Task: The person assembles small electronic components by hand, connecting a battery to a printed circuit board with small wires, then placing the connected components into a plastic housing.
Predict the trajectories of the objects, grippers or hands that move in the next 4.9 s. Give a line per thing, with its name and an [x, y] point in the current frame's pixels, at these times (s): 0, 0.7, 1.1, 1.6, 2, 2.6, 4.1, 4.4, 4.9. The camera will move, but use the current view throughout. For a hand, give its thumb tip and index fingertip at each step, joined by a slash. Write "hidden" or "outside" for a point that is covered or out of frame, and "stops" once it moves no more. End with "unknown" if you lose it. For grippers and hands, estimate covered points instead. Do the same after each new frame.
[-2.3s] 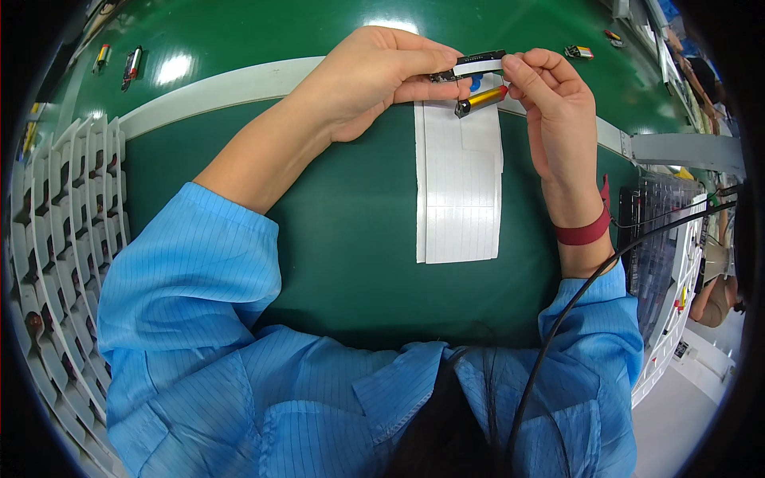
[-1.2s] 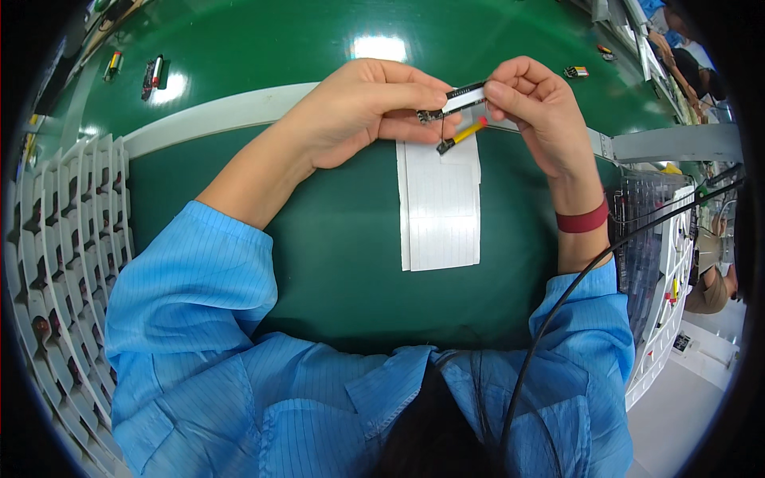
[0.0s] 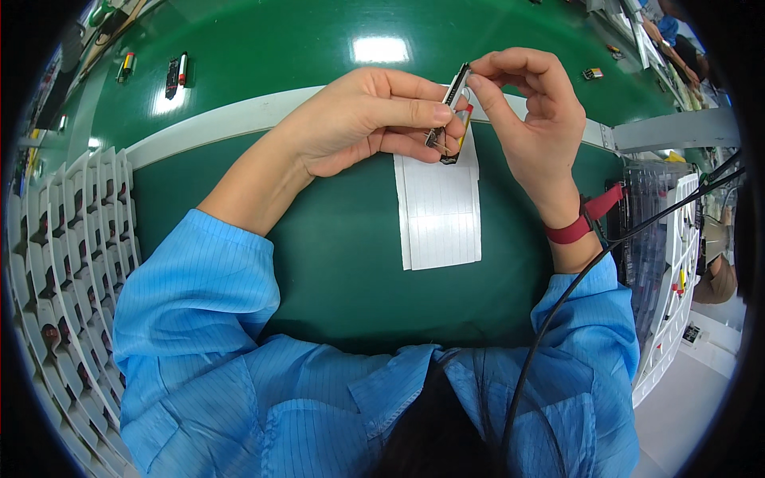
black circuit board with wired battery: [452, 110] [436, 89] [438, 79] [437, 73] [432, 70] [450, 87] [450, 93] stops
white-backed adhesive strip: [457, 87] [465, 103] [516, 80] [528, 45] [551, 56] [612, 96] stops
left hand: [448, 108]/[465, 111] [436, 86]/[455, 92] [424, 74]/[450, 77] [422, 72]/[447, 64] [420, 66]/[446, 63] [440, 91]/[449, 81] [444, 110]/[443, 82] stops
right hand: [480, 77]/[496, 64] [490, 109]/[507, 92] [523, 53]/[527, 40] [525, 49]/[526, 39] [520, 48]/[519, 29] [467, 70]/[467, 66] [456, 84]/[458, 72] stops

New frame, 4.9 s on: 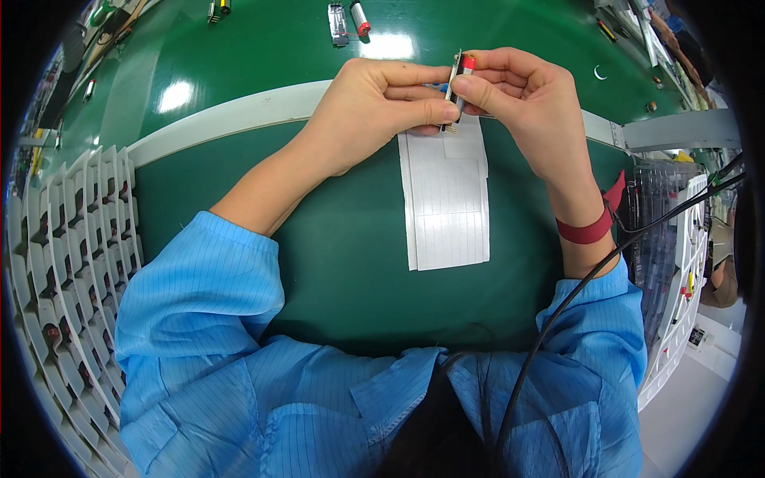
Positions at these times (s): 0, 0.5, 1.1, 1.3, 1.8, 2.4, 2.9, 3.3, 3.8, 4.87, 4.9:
black circuit board with wired battery: [457, 87] [452, 82] [450, 70] [455, 77] [529, 30] [549, 32] stops
black circuit board with wired battery: [347, 23] [347, 23] [347, 23] [347, 23] [347, 23] [461, 87] [424, 35] [410, 48] [418, 58] [442, 86] [442, 85]
white-backed adhesive strip: hidden hidden hidden hidden hidden hidden hidden hidden [461, 171] [453, 75] [452, 74]
left hand: [452, 110]/[454, 79] [452, 122]/[457, 88] [438, 79]/[458, 88] [443, 90]/[458, 96] outside [434, 79]/[451, 66] [398, 37]/[409, 44] [388, 44]/[402, 47] [393, 55]/[407, 58] [421, 70]/[436, 72] [421, 72]/[437, 74]
right hand: [462, 78]/[463, 68] [457, 77]/[458, 64] [504, 60]/[491, 42] [497, 63]/[482, 46] [553, 38]/[556, 37] [514, 55]/[481, 63] [478, 81]/[470, 77] [451, 124]/[446, 104] [479, 181]/[479, 176] [489, 66]/[494, 60] [490, 66]/[495, 60]

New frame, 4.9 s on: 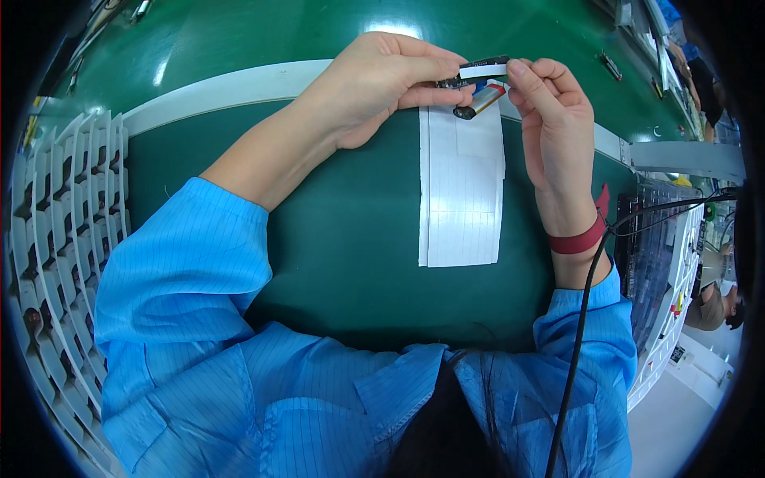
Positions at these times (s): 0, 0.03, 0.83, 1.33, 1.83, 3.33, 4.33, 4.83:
black circuit board with wired battery: [477, 81] [477, 81] [473, 81] [481, 98] [478, 109] [478, 68] [474, 64] [483, 82]
white-backed adhesive strip: [483, 72] [482, 71] [482, 74] [491, 87] [488, 86] [559, 42] [630, 81] [630, 81]
left hand: [452, 62]/[464, 66] [452, 64]/[465, 69] [463, 68]/[464, 71] [477, 83]/[477, 95] [481, 97]/[490, 102] [463, 59]/[487, 58] [462, 55]/[484, 57] [473, 85]/[480, 80]
right hand: [521, 69]/[525, 63] [521, 69]/[526, 63] [512, 70]/[522, 64] [519, 73]/[526, 61] [505, 82]/[521, 59] [560, 57]/[569, 45] [534, 52]/[527, 39] [496, 71]/[499, 66]

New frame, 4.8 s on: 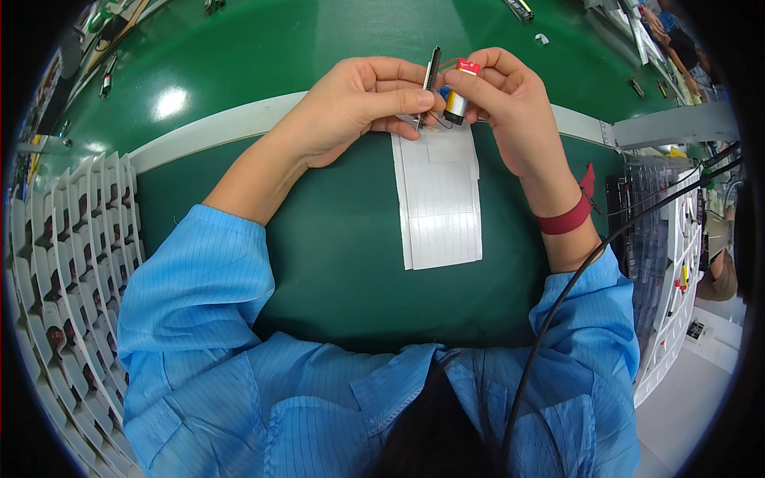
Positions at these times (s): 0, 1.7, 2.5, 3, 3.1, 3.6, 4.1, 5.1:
black circuit board with wired battery: [442, 91] [441, 97] [437, 88] [430, 65] [454, 37] [424, 39] [434, 49] [548, 90]
black circuit board with wired battery: [519, 8] [519, 8] [519, 8] [519, 8] [519, 8] [519, 8] [519, 8] [585, 37]
left hand: [431, 96]/[441, 89] [441, 115]/[446, 92] [435, 97]/[439, 94] [398, 33]/[415, 65] [395, 42]/[403, 60] [406, 75]/[408, 44] [406, 79]/[412, 51] [368, 72]/[372, 67]
right hand: [453, 78]/[458, 72] [440, 90]/[454, 66] [463, 76]/[456, 65] [465, 49]/[462, 45] [475, 30]/[475, 33] [432, 53]/[458, 28] [431, 51]/[449, 33] [592, 43]/[593, 40]

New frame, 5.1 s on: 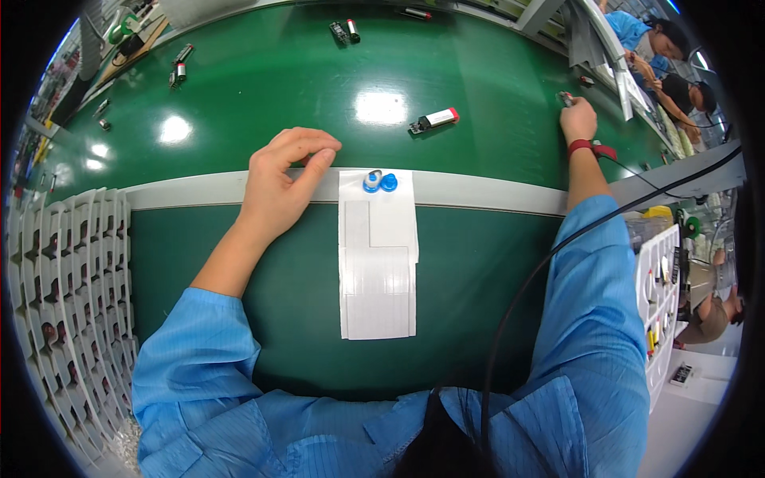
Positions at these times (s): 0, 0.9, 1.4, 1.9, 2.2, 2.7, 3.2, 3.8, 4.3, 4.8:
black circuit board with wired battery: [567, 99] [412, 168] [387, 193] [344, 238] [364, 217] [380, 174] [337, 148] [345, 155] [383, 190] [384, 190]
white-backed adhesive strip: hidden hidden hidden hidden hidden hidden hidden [366, 233] [387, 183] [384, 185]
left hand: [327, 153]/[333, 146] [382, 187]/[386, 159] [370, 163]/[391, 178] [370, 206]/[355, 207] [352, 213]/[354, 191] [343, 164]/[356, 155] [328, 139]/[342, 141] [336, 145]/[349, 150] [357, 175]/[378, 175] [359, 178]/[380, 178]
right hand: [572, 105]/[574, 101] [447, 167]/[426, 151] [415, 200]/[409, 175] [371, 229]/[359, 220] [395, 199]/[393, 178] [425, 183]/[413, 169] [380, 214]/[369, 189] [381, 249]/[369, 238] [417, 178]/[426, 165] [411, 179]/[422, 169]

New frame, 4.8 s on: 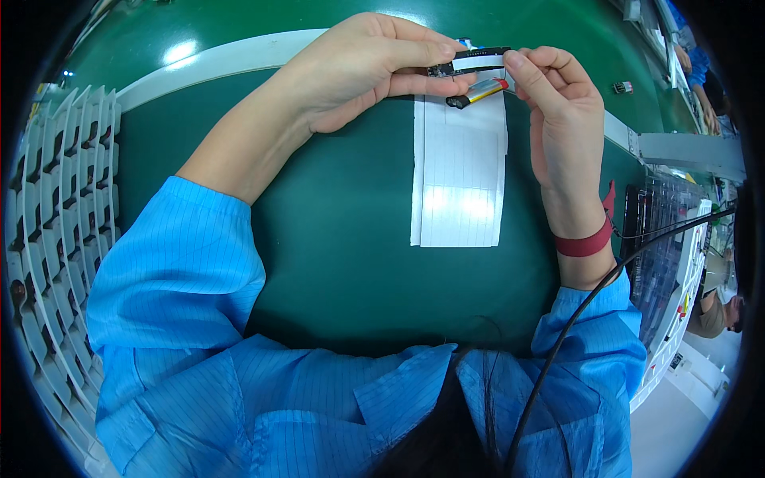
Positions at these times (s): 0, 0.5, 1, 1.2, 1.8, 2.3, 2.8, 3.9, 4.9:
black circuit board with wired battery: [472, 71] [481, 76] [488, 86] [481, 138] [482, 103] [477, 98] [489, 98] [485, 63] [484, 74]
white-backed adhesive strip: [478, 62] [487, 67] [492, 77] [492, 124] [495, 76] [488, 74] [499, 76] hidden hidden
left hand: [452, 46]/[467, 56] [464, 63]/[468, 65] [475, 74]/[475, 74] [489, 110]/[491, 118] [494, 95]/[495, 105] [490, 88]/[495, 101] [486, 85]/[498, 86] [476, 72]/[481, 68] [477, 85]/[481, 59]
right hand: [516, 60]/[524, 55] [513, 64]/[523, 60] [524, 81]/[526, 58] [521, 106]/[538, 77] [508, 80]/[544, 44] [505, 80]/[521, 74] [513, 92]/[530, 77] [493, 61]/[507, 68] [492, 65]/[496, 57]

